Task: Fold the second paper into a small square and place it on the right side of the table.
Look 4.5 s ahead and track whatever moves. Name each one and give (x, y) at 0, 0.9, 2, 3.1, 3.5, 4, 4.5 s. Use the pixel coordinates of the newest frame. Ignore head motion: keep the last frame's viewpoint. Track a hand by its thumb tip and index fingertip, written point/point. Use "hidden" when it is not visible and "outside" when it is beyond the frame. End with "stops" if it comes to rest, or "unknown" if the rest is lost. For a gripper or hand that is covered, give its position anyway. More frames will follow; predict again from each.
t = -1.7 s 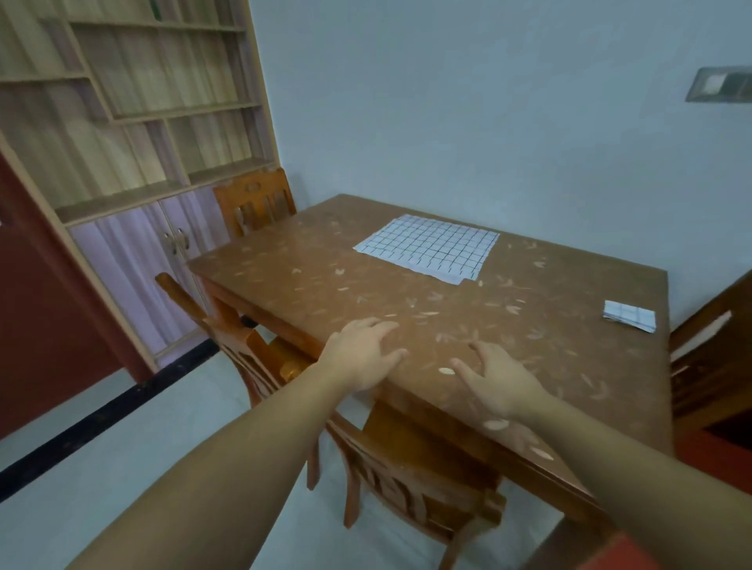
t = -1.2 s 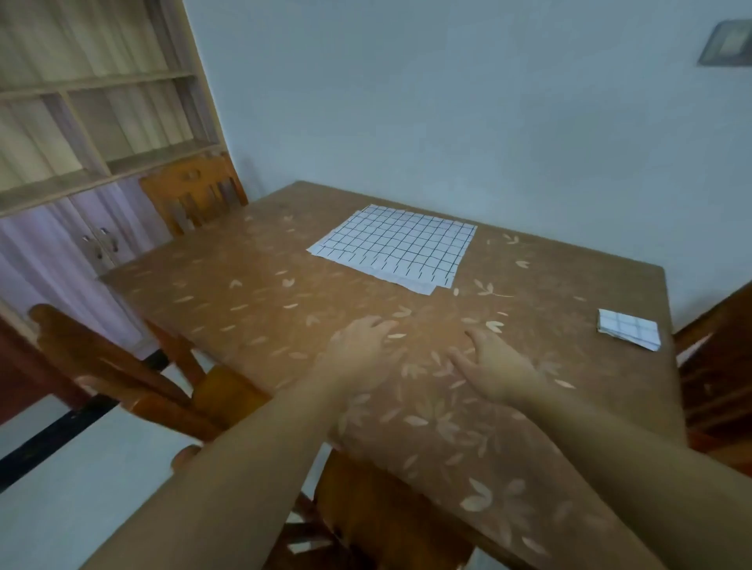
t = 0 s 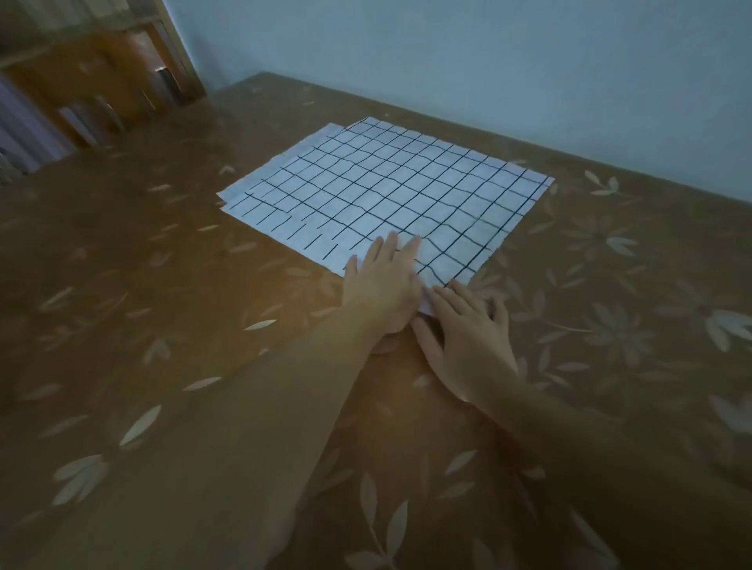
white grid-patterned paper: (397, 208) (409, 238) outside outside outside outside outside
left hand: (412, 268)/(415, 234) (421, 306)/(420, 299) outside outside outside outside outside
right hand: (417, 315)/(426, 286) (462, 352)/(475, 311) unknown

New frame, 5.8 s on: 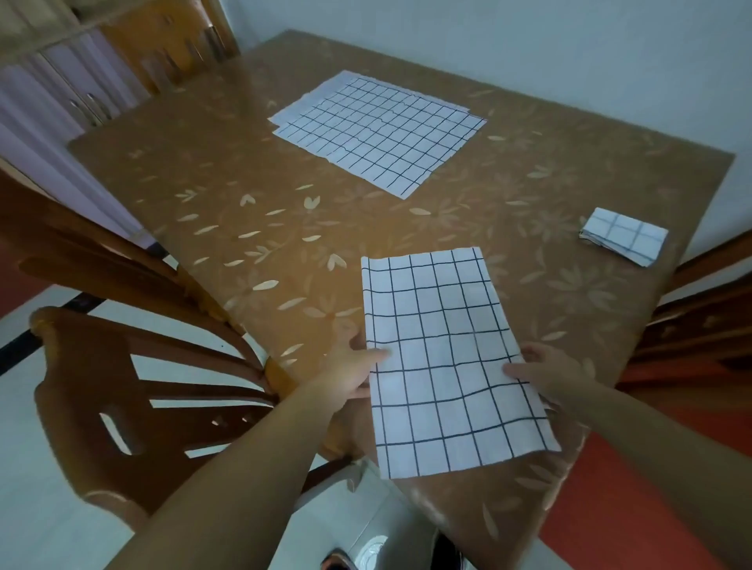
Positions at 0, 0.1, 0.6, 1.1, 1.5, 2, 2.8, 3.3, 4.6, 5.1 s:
white grid-patterned paper: (447, 358) (444, 357) (445, 343) (443, 313) (448, 310) (461, 327) (458, 334) (459, 327) (459, 386) (468, 378)
left hand: (393, 351)/(367, 338) (393, 353)/(364, 333) (356, 358)/(382, 342) (372, 344)/(378, 340) (379, 342)/(379, 331) (391, 343)/(389, 354) (389, 347)/(377, 351) (394, 351)/(383, 339) (426, 360)/(408, 356) (419, 357)/(432, 349)
right hand: (500, 363)/(516, 349) (498, 356)/(518, 342) (534, 339)/(499, 333) (509, 366)/(492, 318) (506, 334)/(499, 337) (517, 359)/(521, 364) (515, 374)/(519, 382) (524, 346)/(549, 328) (515, 392)/(502, 394) (530, 374)/(520, 365)

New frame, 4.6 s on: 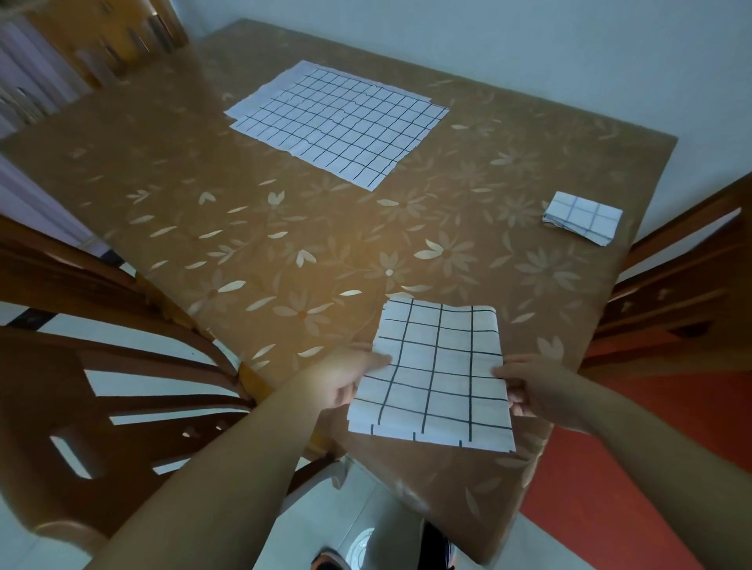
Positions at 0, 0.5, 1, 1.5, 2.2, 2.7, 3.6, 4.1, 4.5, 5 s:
white grid-patterned paper: (436, 374) (444, 365) (444, 352) (455, 315) (441, 351) (459, 366) (448, 349) (456, 366) (432, 338) (403, 315)
left hand: (401, 351)/(384, 348) (394, 349)/(407, 339) (391, 312)/(410, 332) (386, 290)/(410, 303) (416, 348)/(428, 343) (399, 346)/(420, 346) (421, 338)/(432, 329) (418, 334)/(429, 349) (415, 332)/(418, 333) (372, 344)/(378, 345)
right hand: (490, 376)/(478, 378) (503, 356)/(493, 349) (517, 340)/(491, 332) (488, 337)/(484, 327) (468, 351)/(458, 358) (497, 344)/(483, 352) (474, 339)/(470, 349) (455, 325)/(459, 349) (438, 284)/(431, 301) (428, 268)/(419, 285)

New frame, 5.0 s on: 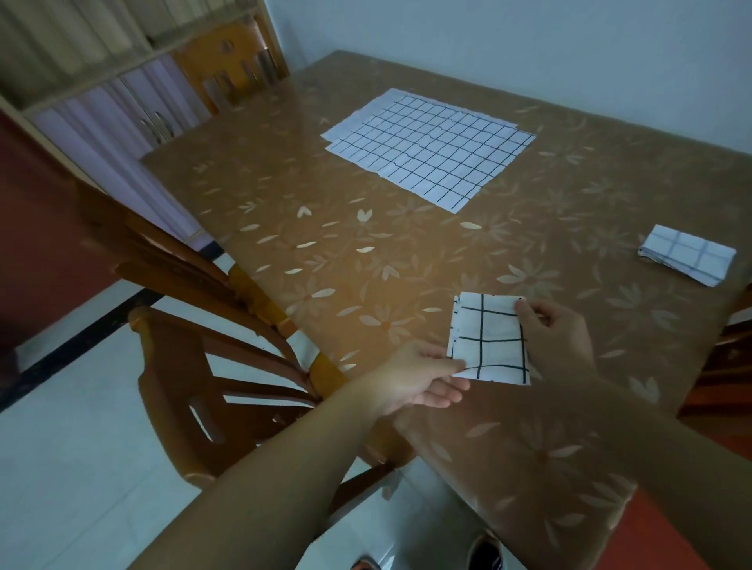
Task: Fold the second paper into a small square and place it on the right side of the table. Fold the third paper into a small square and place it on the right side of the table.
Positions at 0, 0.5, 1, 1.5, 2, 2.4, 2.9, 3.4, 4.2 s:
white grid-patterned paper: (490, 338) (397, 323) (405, 323) stops
white grid-patterned paper: (431, 150) (431, 150) (431, 150) (431, 150) (431, 150) (431, 150) (431, 150) (431, 150) (364, 186)
left hand: (464, 363)/(467, 365) (377, 350)/(385, 344) (363, 331)/(368, 331) (294, 237)/(304, 234) (178, 169)/(199, 154) (199, 150)/(216, 137) (269, 148)/(284, 137) (312, 176)/(325, 165) (301, 162)/(313, 166)
right hand: (523, 297)/(511, 312) (413, 349)/(407, 349) (426, 332)/(431, 319) (372, 265)/(386, 263) (221, 197)/(256, 184) (238, 171)/(275, 162) (295, 171)/(327, 166) (339, 172)/(366, 169) (278, 186)/(296, 177)

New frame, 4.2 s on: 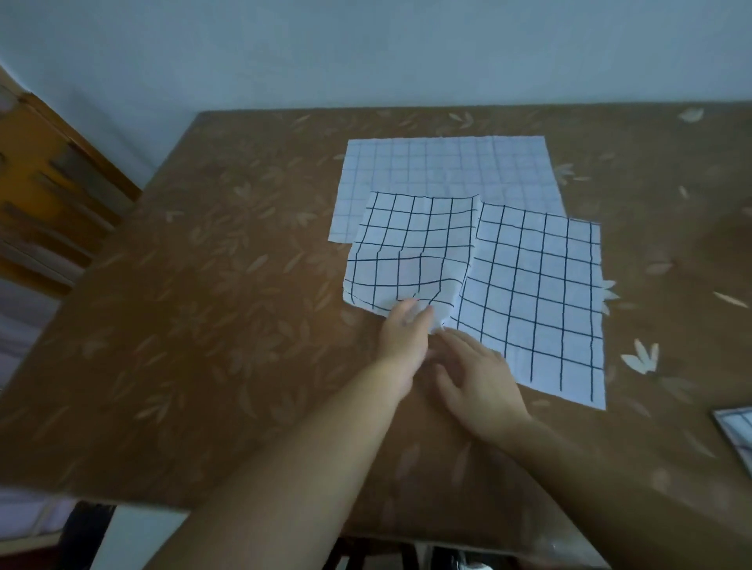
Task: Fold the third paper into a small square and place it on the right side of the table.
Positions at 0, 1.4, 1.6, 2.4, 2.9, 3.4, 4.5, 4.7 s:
white grid-patterned paper: (476, 282) (475, 361) (474, 370) (480, 381) (485, 375) (484, 376) (479, 379) (480, 380)
left hand: (435, 306)/(422, 297) (423, 454)/(457, 420) (438, 467)/(487, 447) (389, 443)/(411, 425) (424, 433)/(440, 396) (430, 456)/(430, 395) (376, 446)/(381, 417) (378, 444)/(383, 430)
right hand: (439, 368)/(433, 331) (513, 357)/(466, 385) (493, 387)/(498, 392) (523, 399)/(528, 409) (538, 360)/(566, 347) (439, 363)/(444, 326) (399, 485)/(412, 458) (429, 482)/(440, 485)

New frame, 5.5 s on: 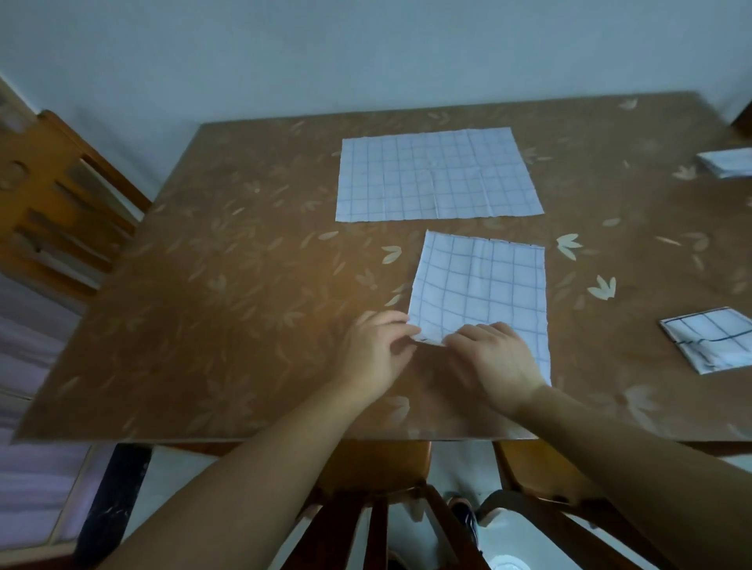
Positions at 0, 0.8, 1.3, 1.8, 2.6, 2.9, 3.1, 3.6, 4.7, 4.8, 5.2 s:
white grid-patterned paper: (484, 300) (476, 314) (463, 309) (457, 343) (451, 348) (449, 345) (449, 345) (447, 348) (445, 347) (447, 346) (462, 313)
left hand: (411, 345)/(416, 329) (450, 339)/(442, 342) (410, 323)/(401, 342) (385, 315)/(379, 337) (390, 362)/(383, 338) (389, 353)/(381, 334) (390, 354)/(378, 326) (449, 363)/(442, 325) (434, 380)/(442, 370) (447, 384)/(441, 372) (442, 323)/(428, 342)
right hand: (458, 354)/(458, 358) (447, 335)/(459, 351) (484, 403)/(481, 352) (509, 372)/(506, 365) (501, 346)/(505, 348) (496, 335)/(503, 340) (495, 336)/(506, 341) (497, 331)/(520, 322) (489, 399)/(487, 391) (491, 392)/(495, 393) (505, 267)/(516, 258)

